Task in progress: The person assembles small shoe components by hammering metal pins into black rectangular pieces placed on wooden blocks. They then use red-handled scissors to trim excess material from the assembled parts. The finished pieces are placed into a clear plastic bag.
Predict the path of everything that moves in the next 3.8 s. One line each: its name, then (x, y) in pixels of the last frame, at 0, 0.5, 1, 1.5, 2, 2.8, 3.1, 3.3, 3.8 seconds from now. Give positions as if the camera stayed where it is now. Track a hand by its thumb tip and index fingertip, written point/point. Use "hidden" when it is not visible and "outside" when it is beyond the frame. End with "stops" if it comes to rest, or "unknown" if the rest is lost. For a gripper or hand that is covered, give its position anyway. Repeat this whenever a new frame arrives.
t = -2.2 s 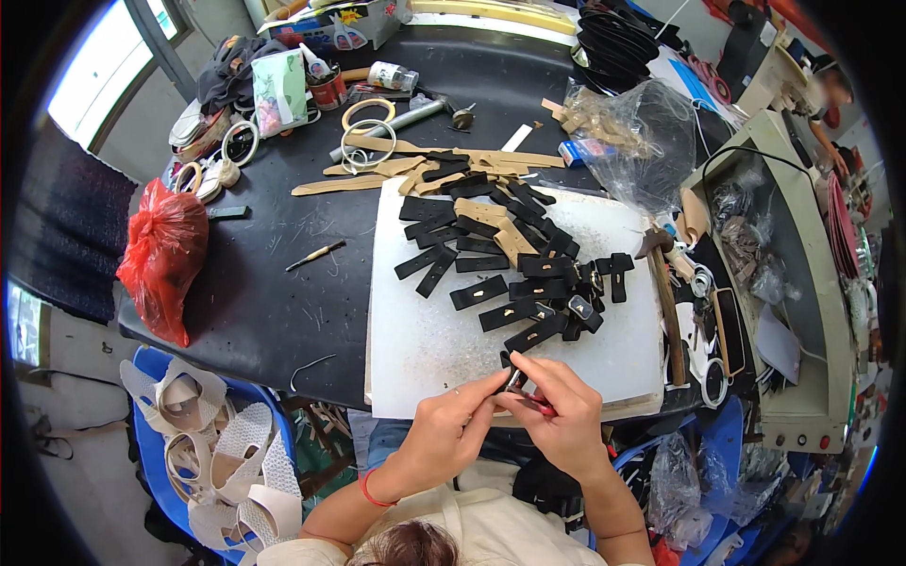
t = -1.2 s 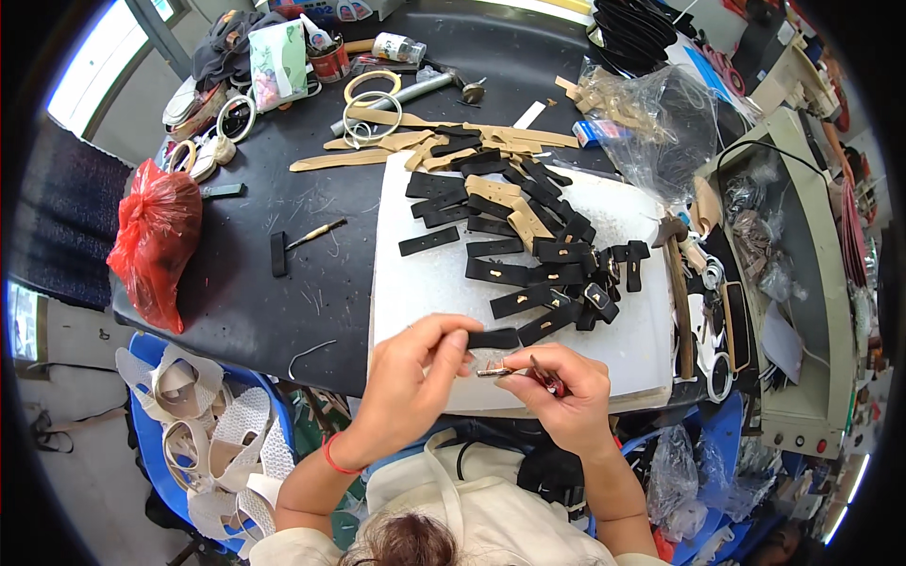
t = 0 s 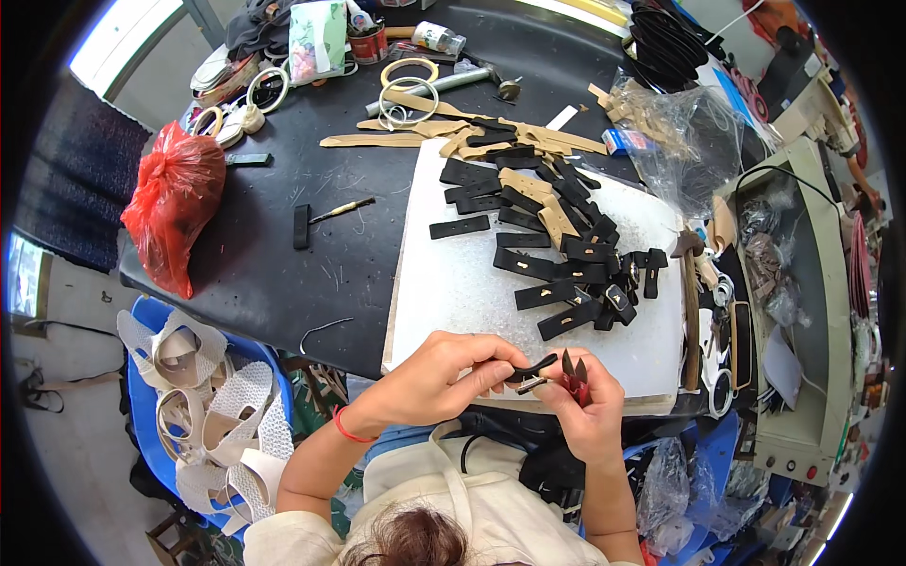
red-handled thread snips: (575, 378) (561, 405) (542, 419) (567, 393) (560, 383) (568, 360) (543, 403) (548, 396) (583, 366)
small metal buckle: (531, 385) (523, 385) (516, 402) (526, 389) (528, 383) (522, 377) stops
left hand: (503, 374)/(521, 365) (505, 377)/(518, 371) (507, 389)/(518, 391) (496, 386)/(511, 347) (499, 398)/(519, 372) (509, 386)/(516, 369) (506, 372)/(525, 358) (507, 373)/(526, 363) (510, 379)/(518, 359)
right hand: (532, 390)/(543, 372) (546, 393)/(535, 376) (535, 400)/(523, 391) (526, 396)/(542, 382) (528, 392)/(539, 374) (533, 380)/(536, 359) (529, 392)/(524, 358) (526, 390)/(531, 362) (537, 376)/(535, 357)

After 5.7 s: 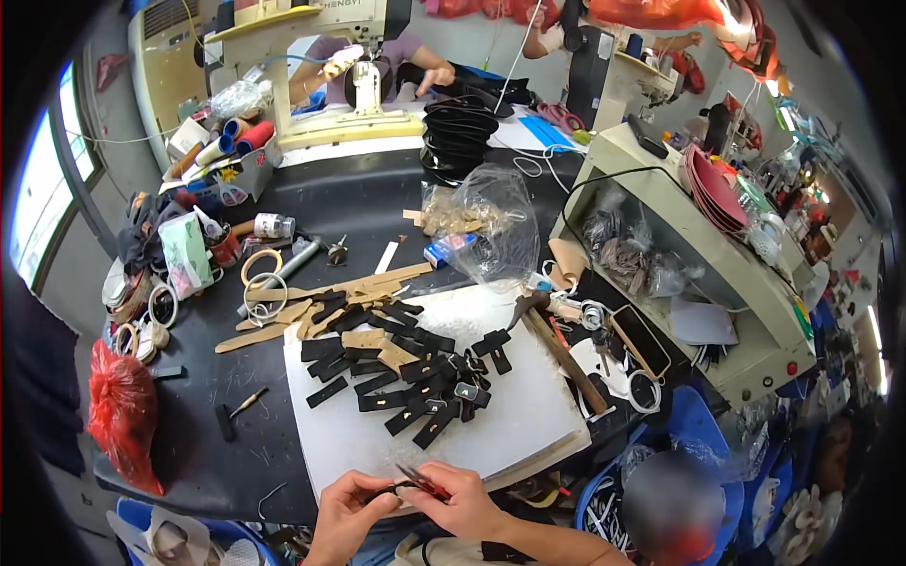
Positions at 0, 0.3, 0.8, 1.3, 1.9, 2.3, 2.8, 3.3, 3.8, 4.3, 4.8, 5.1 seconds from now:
red-handled thread snips: (426, 484) (471, 475) (429, 494) (482, 433) (449, 483) (447, 474) (456, 452) (422, 465) (420, 471) (421, 470) (440, 458) (439, 488)
black strap loop: (386, 491) (425, 476) (397, 482) (253, 470) stops
black strap loop: (436, 424) (436, 424) (436, 424) (448, 442) (418, 463) (412, 469) (411, 470) (389, 473) (389, 471) (386, 469) (397, 472) (390, 478)
small metal buckle: hidden (421, 475) (391, 481) hidden hidden hidden hidden hidden hidden hidden hidden hidden
left hand: (391, 498)/(384, 486) (401, 484)/(410, 461) (373, 490)/(373, 470) (399, 476)/(390, 446) (419, 478)/(411, 450) (417, 481)/(410, 456) (405, 475)/(400, 457) (383, 468)/(402, 453) (392, 480)/(398, 453) (391, 480)/(394, 453) (393, 479)/(402, 477) (396, 480)/(403, 472)
right hand: (403, 494)/(399, 480) (435, 488)/(428, 466) (425, 483)/(401, 462) (455, 434)/(452, 413) (442, 467)/(430, 439) (444, 471)/(421, 446) (434, 468)/(427, 452) (423, 477)/(422, 449) (425, 480)/(424, 456) (424, 480)/(430, 467) (416, 476)/(423, 445) (414, 490)/(406, 462)

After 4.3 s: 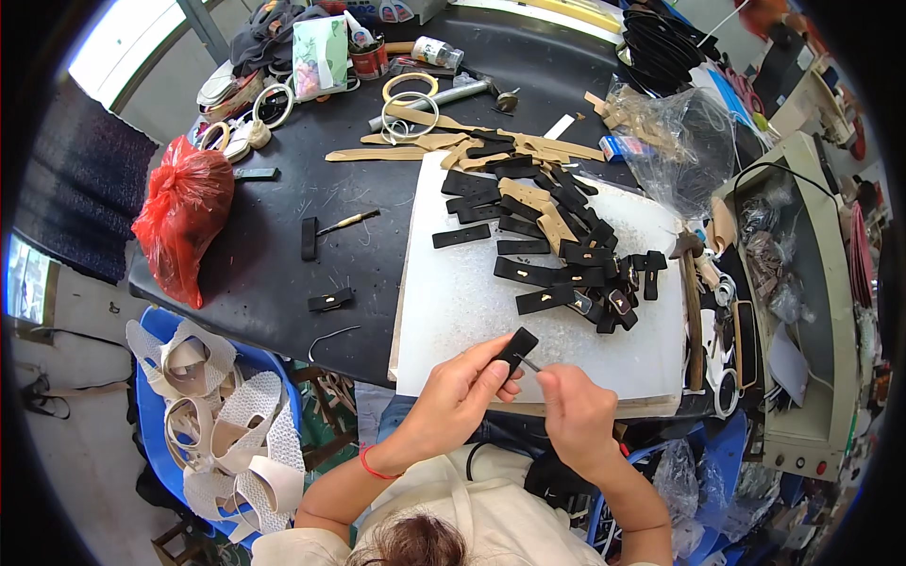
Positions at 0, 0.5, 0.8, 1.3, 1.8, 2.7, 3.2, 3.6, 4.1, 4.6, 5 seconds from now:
red-handled thread snips: (534, 366) (570, 363) (553, 397) (559, 400) (558, 371) (570, 363) (569, 368) (568, 330) (581, 346) (576, 324) (569, 347)
black strap loop: (514, 352) (534, 362) (524, 367) (517, 376) (526, 364) (464, 322) stops
black strap loop: (462, 236) (462, 236) (462, 236) (462, 236) (462, 236) (477, 273) (529, 344) (522, 349) (526, 363) (532, 346) (527, 362)
small metal buckle: hidden hidden hidden (526, 383) (534, 369) (527, 357) (525, 364) (523, 354) (529, 360) hidden hidden
left hand: (505, 366)/(515, 335) (513, 367)/(518, 367) (514, 369)/(521, 362) (509, 390)/(515, 380) (512, 366)/(515, 350) (453, 281)/(458, 278) (505, 359)/(510, 343) (512, 374)/(512, 346) (520, 380)/(523, 350) (514, 362)/(519, 328) (513, 376)/(525, 346)
right hand: (532, 380)/(545, 368) (534, 373)/(558, 340) (518, 387)/(538, 353) (515, 395)/(537, 367) (525, 384)/(543, 360) (534, 372)/(538, 348) (536, 370)/(541, 348) (532, 359)/(542, 323) (537, 363)/(545, 343) (551, 339)/(549, 328) (541, 362)/(540, 351)

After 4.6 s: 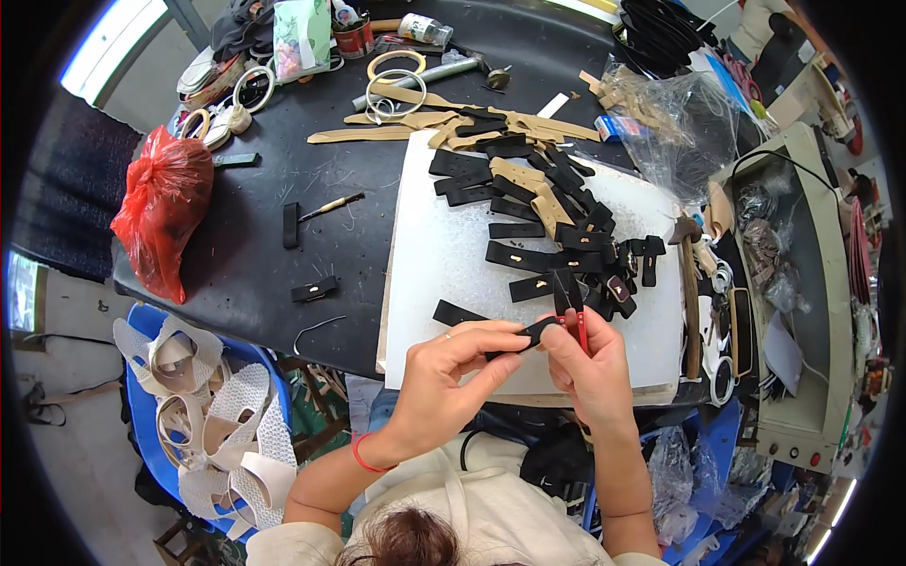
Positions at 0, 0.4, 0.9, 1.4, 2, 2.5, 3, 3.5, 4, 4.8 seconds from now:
red-handled thread snips: (572, 313) (565, 337) (553, 361) (555, 363) (553, 356) (575, 302) (571, 352) (520, 360) (555, 356) (512, 355)
black strap loop: (527, 337) (521, 353) (504, 357) (503, 352) (390, 314) (360, 294) (333, 276) stops
black strap loop: (534, 287) (534, 287) (534, 287) (534, 287) (534, 287) (540, 290) (494, 326) (494, 347) (477, 338) (489, 352)
small metal buckle: hidden hidden hidden (501, 354) (387, 317) (359, 295) (334, 275) stops
left hand: (508, 353)/(513, 317) (507, 367)/(518, 335) (511, 370)/(515, 341) (490, 367)/(502, 336) (370, 327)/(378, 301) (351, 280)/(351, 253) (508, 330)/(512, 298) (494, 373)/(511, 338) (490, 330)/(488, 314) (482, 351)/(507, 331)
right hand: (546, 328)/(544, 316) (535, 352)/(534, 340) (531, 362)/(531, 342) (525, 362)/(526, 336) (508, 343)/(515, 306) (566, 301)/(577, 273) (532, 343)/(533, 337) (519, 370)/(535, 344) (516, 358)/(529, 348) (517, 371)/(528, 340)

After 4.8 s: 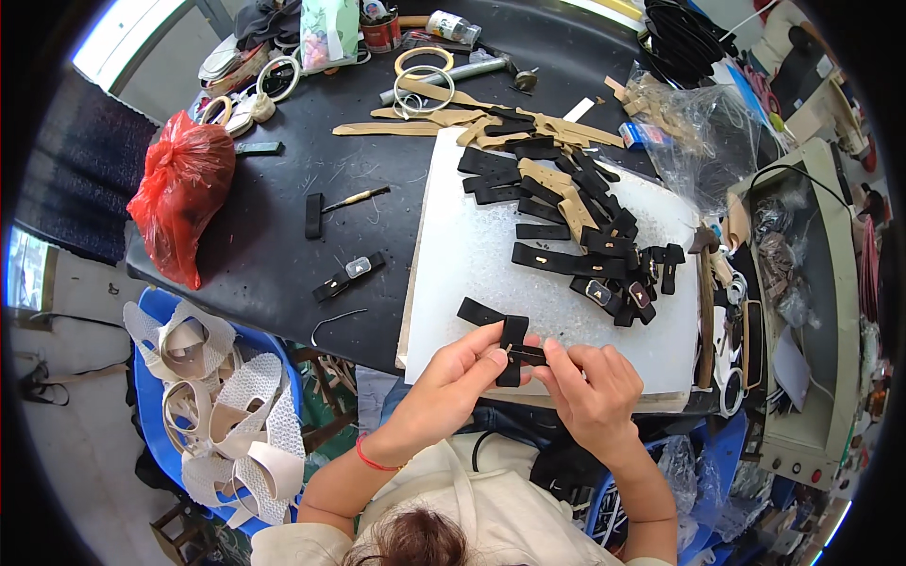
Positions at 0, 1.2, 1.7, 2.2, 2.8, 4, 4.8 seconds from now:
red-handled thread snips: (532, 355) (568, 372) (564, 372) (608, 348) (589, 384) (586, 372) (596, 335)
black strap loop: (511, 351) (527, 331) (541, 339) (513, 291) (505, 304) stops
black strap loop: (498, 194) (498, 194) (498, 194) (498, 194) (498, 194) (553, 334) (538, 352)
small metal buckle: hidden (527, 335) (544, 348) (566, 338) (551, 350) (543, 361) (541, 357)
left hand: (504, 350)/(529, 331) (505, 345)/(520, 331) (505, 362)/(534, 333) (522, 327)/(531, 297) (534, 350)/(546, 328) (527, 342)/(536, 331) (531, 371)/(542, 336)
right hand: (537, 371)/(550, 342) (527, 353)/(542, 314) (540, 373)/(554, 326) (557, 361)/(573, 320) (536, 364)/(562, 331) (557, 368)/(556, 347) (547, 361)/(558, 332)

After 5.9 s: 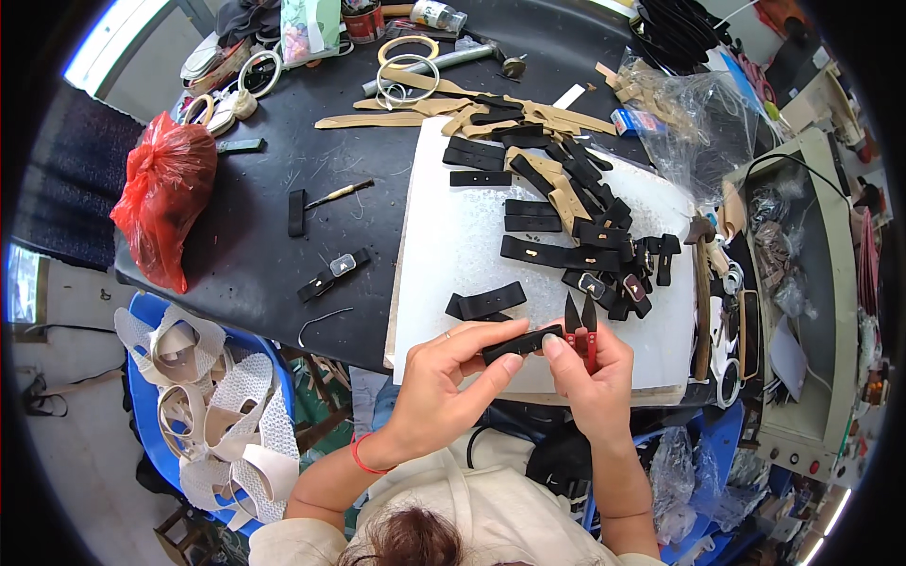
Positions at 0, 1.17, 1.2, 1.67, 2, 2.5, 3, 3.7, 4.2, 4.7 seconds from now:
red-handled thread snips: (580, 334) (572, 367) (579, 363) (545, 371) (543, 356) (632, 310) (622, 325) (569, 344) (529, 343) (566, 342)
black strap loop: (296, 212) (296, 212) (296, 212) (296, 212) (296, 212) (296, 212) (312, 126) stops
black strap loop: (522, 344) (507, 356) (513, 353) (510, 358) (418, 311) (357, 286) (311, 265) stops
black strap loop with buckle: (590, 286) (590, 286) (590, 286) (590, 286) (590, 286) (605, 287) (581, 301) (506, 330) (503, 327) (496, 328)
wooden-handled awl: (340, 192) (340, 192) (340, 192) (340, 192) (340, 192) (340, 192) (348, 127) (339, 121) stops
left hand: (512, 367)/(520, 322) (507, 364)/(515, 339) (508, 363)/(518, 335) (494, 356)/(503, 326) (398, 323)/(413, 305) (322, 264)/(320, 249) (338, 142)/(336, 122) (499, 339)/(513, 309) (495, 348)/(500, 315) (514, 333)/(519, 306)
right hand: (546, 342)/(544, 333) (527, 365)/(536, 347) (531, 363)/(539, 344) (529, 370)/(518, 327) (531, 351)/(525, 312) (622, 301)/(625, 280) (594, 315)/(596, 297) (539, 348)/(570, 313) (524, 353)/(541, 331) (527, 339)/(535, 340)

